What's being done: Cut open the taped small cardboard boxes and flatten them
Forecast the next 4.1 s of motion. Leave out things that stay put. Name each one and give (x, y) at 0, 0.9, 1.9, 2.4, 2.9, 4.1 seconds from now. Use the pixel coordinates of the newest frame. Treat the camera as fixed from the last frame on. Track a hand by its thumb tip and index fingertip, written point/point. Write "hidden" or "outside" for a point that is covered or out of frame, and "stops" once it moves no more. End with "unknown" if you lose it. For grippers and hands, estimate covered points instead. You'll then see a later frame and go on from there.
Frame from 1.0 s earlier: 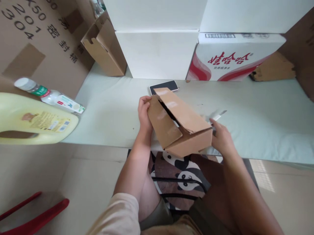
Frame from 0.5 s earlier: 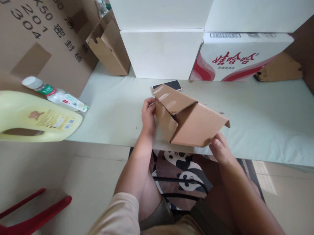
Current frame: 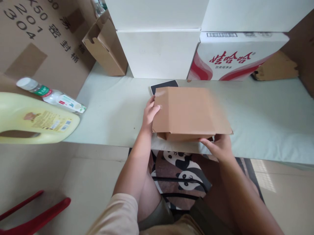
small brown cardboard box: (190, 114) (199, 111) (181, 114) (189, 116) (214, 119) (192, 130)
left hand: (159, 104)/(162, 102) (173, 111)/(171, 108) (151, 102)/(152, 105) (154, 102)/(154, 103) (171, 121)/(177, 117) (167, 114)/(166, 107)
right hand: (198, 138)/(204, 128) (229, 126)/(224, 129) (221, 125)/(221, 126) (230, 123)/(222, 122) (247, 125)/(226, 124) (222, 128)/(220, 131)

